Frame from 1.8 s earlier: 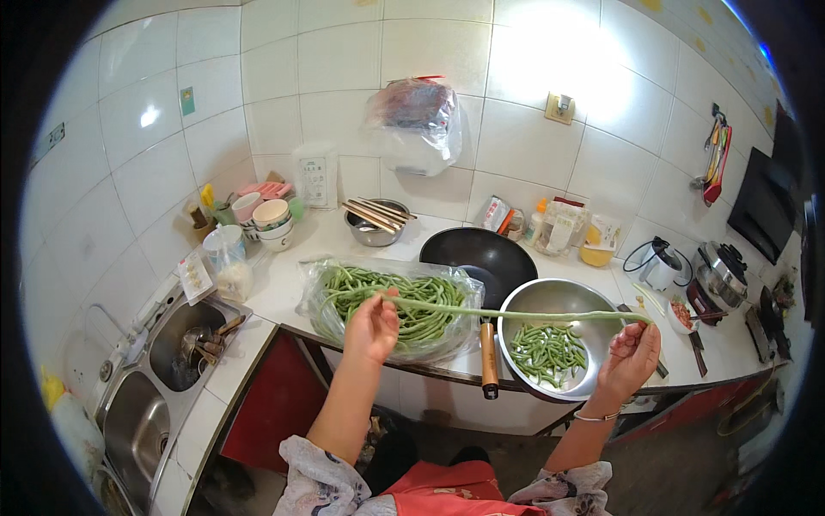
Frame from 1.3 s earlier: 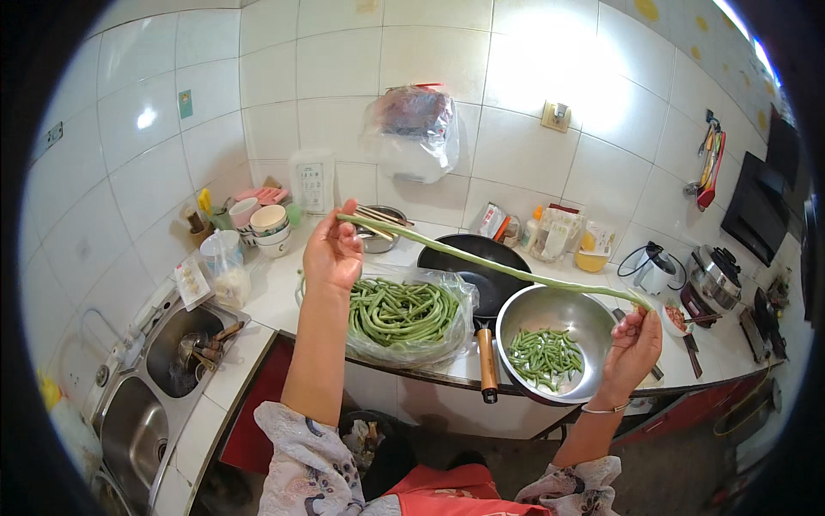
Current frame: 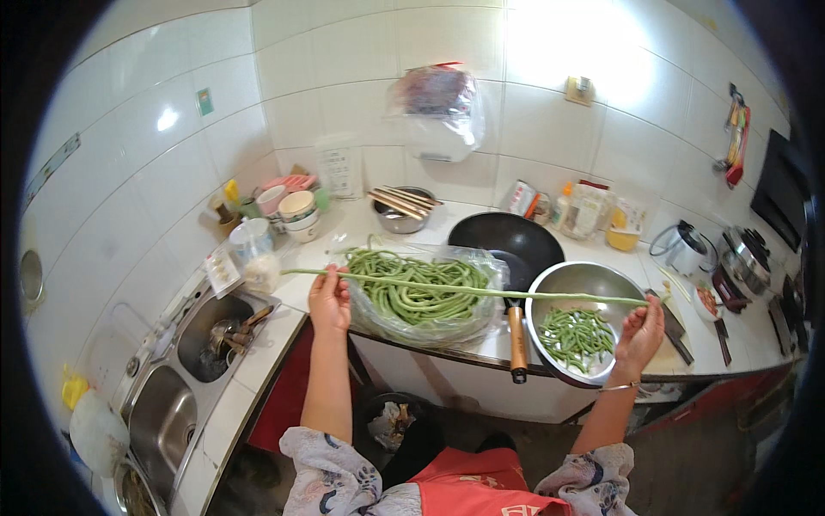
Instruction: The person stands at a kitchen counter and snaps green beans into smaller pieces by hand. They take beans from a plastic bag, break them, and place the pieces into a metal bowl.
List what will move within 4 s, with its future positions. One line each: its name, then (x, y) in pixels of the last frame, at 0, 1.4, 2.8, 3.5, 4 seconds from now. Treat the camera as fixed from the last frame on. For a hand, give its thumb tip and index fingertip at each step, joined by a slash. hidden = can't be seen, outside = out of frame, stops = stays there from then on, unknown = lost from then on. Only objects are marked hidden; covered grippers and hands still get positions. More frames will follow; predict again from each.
long green bean: (470, 290) (482, 282) (473, 277) (456, 261) (453, 262)
left hand: (330, 268)/(333, 267) (452, 301)/(453, 290) (471, 283)/(480, 280) (475, 271)/(478, 272) (478, 272)/(482, 273)
right hand: (657, 301)/(649, 298) (567, 301)/(567, 300) (506, 327)/(497, 340) (540, 303)/(530, 312) (516, 317)/(507, 328)

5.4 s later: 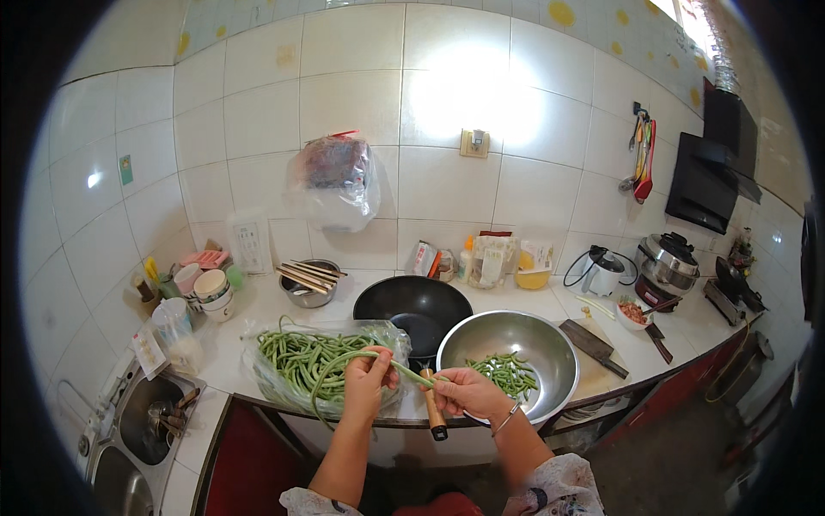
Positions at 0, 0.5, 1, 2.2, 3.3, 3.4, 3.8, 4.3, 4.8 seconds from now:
long green bean: (355, 355) (365, 357) (360, 364) (375, 354) (383, 343) (386, 343) (383, 346) (380, 375) (377, 361)
left hand: (385, 353)/(390, 355) (393, 357)/(398, 359) (399, 364)/(402, 364) (410, 356)/(416, 360) (387, 340)/(395, 338) (394, 340)/(402, 340) (389, 345)/(398, 342) (402, 370)/(408, 363) (390, 361)/(401, 361)
right hand: (436, 383)/(425, 390) (443, 382)/(436, 391) (441, 388)/(434, 396) (432, 372)/(426, 378) (458, 349)/(451, 356) (456, 357)/(448, 366) (447, 370)/(442, 378) (457, 355)/(457, 361) (441, 373)/(434, 379)

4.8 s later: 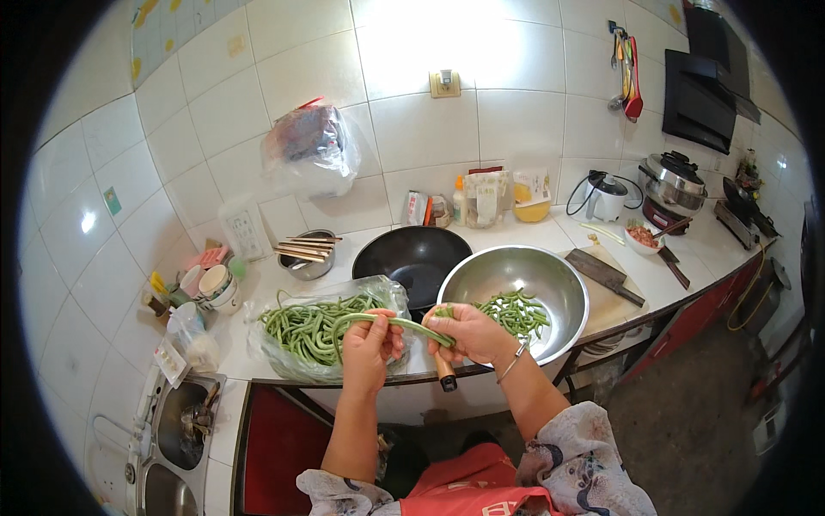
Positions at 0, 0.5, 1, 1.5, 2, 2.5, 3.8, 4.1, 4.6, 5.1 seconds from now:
long green bean: (367, 317) (352, 347) (356, 327) (357, 326) (358, 329) (355, 327) (374, 330) (371, 334) (370, 349) (366, 337)
left hand: (380, 316)/(392, 314) (378, 335)/(384, 329) (341, 322)/(355, 322) (358, 323)/(367, 320) (354, 323)/(367, 324) (360, 321)/(369, 318) (385, 326)/(395, 325) (380, 332)/(390, 328) (385, 344)/(385, 332) (362, 336)/(369, 332)
right hand: (434, 321)/(429, 327) (438, 322)/(449, 323) (434, 312)/(430, 318) (430, 334)/(433, 338) (420, 324)/(415, 332) (428, 338)/(426, 344) (436, 331)/(425, 342) (437, 342)/(429, 353) (451, 314)/(457, 319) (463, 320)/(465, 338)

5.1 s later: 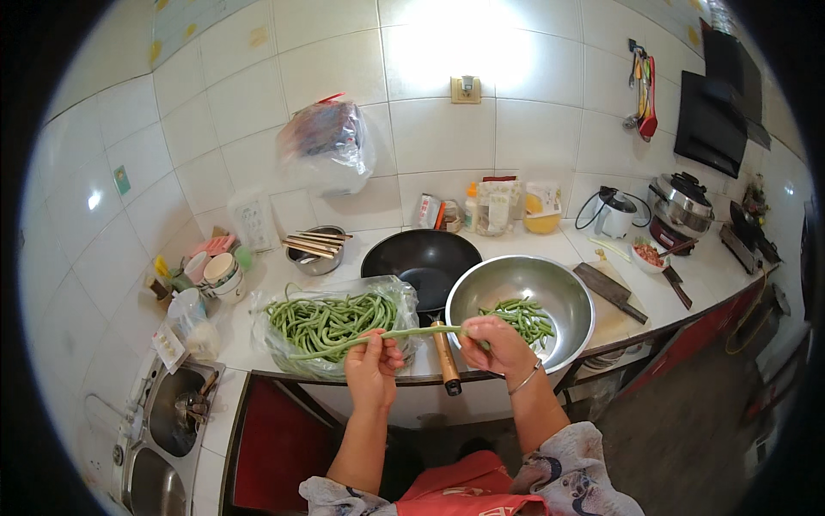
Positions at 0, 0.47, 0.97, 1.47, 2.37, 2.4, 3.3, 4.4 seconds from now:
long green bean: (376, 337) (365, 337) (391, 350) (396, 340) (387, 340) stops
left hand: (372, 335)/(379, 331) (381, 333)/(387, 331) (398, 349)/(399, 337) (372, 334)/(386, 335) (383, 342)/(385, 333) (391, 346)/(391, 337) (377, 332)/(387, 333) (369, 333)/(379, 331)
right hand: (475, 326)/(476, 344) (447, 335)/(438, 344) (458, 328)/(465, 333) (466, 342)/(467, 358) (447, 347)/(447, 344) (447, 344)/(448, 341) (447, 334)/(440, 342) (456, 346)/(446, 353)

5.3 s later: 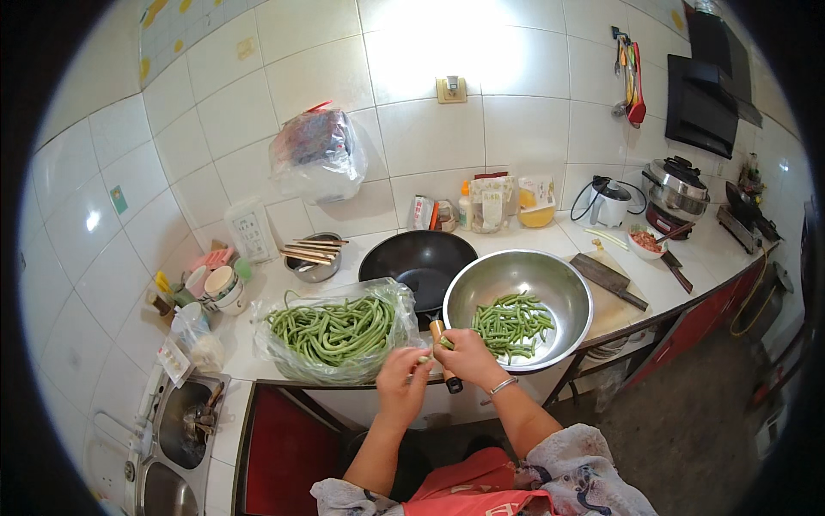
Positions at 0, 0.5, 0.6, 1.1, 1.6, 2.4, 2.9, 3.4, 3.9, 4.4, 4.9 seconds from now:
long green bean: (424, 357) (417, 352) (414, 351) (421, 353) (404, 349) hidden hidden hidden hidden hidden hidden
long green bean: hidden hidden hidden hidden hidden hidden (334, 338) (410, 366) (380, 325) (369, 317) (370, 322)
left hand: (417, 357)/(418, 348) (394, 341)/(403, 340) (398, 342)/(406, 341) (416, 352)/(415, 346) (394, 347)/(396, 343) (359, 338)/(357, 331) (347, 329)/(347, 327) (404, 381)/(402, 374) (326, 349)/(325, 342) (273, 336)/(270, 329) (256, 333)/(262, 328)
right hand: (437, 346)/(439, 350) (434, 346)/(430, 354) (428, 353)/(426, 361) (428, 352)/(426, 356) (429, 356)/(420, 360) (505, 293)/(510, 281) (483, 305)/(485, 297) (416, 327)/(407, 336) (464, 290)/(451, 286) (467, 294)/(460, 284) (472, 297)/(461, 293)

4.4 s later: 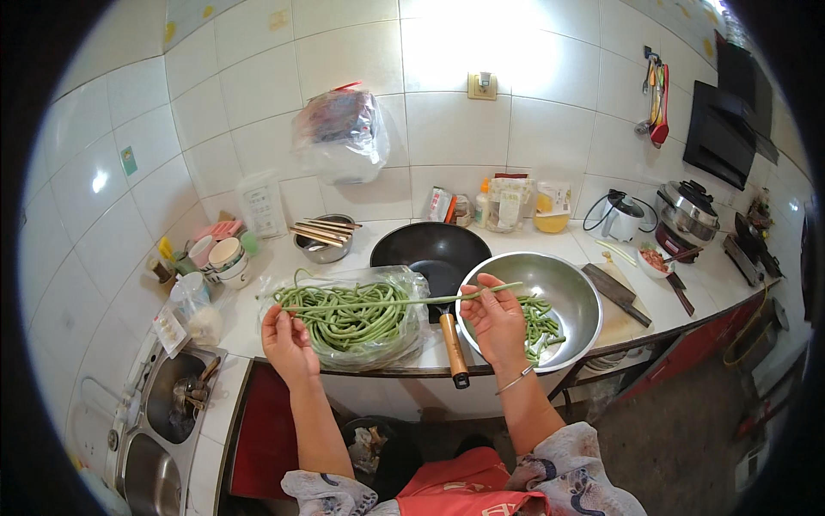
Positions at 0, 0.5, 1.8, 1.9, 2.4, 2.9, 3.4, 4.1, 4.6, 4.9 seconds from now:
long green bean: (387, 303) (386, 308) (396, 316) (390, 320) (381, 326) (378, 295) (384, 311) (378, 343) (374, 321) (378, 320)
left hand: (283, 313)/(281, 306) (264, 308)/(270, 303) (277, 327)/(278, 330) (276, 328)/(278, 332) (278, 310)/(280, 313) (418, 335)/(431, 330) (401, 317)/(402, 313) (410, 344)/(408, 340) (400, 327)/(404, 329) (405, 328)/(409, 330)
right hand: (488, 290)/(482, 280) (492, 293)/(481, 288) (549, 284)/(545, 286) (550, 284)/(546, 290) (534, 287)/(530, 291) (475, 310)/(466, 301) (458, 327)/(451, 317) (452, 324)/(452, 326) (451, 322)/(441, 329) (443, 336)/(433, 341)

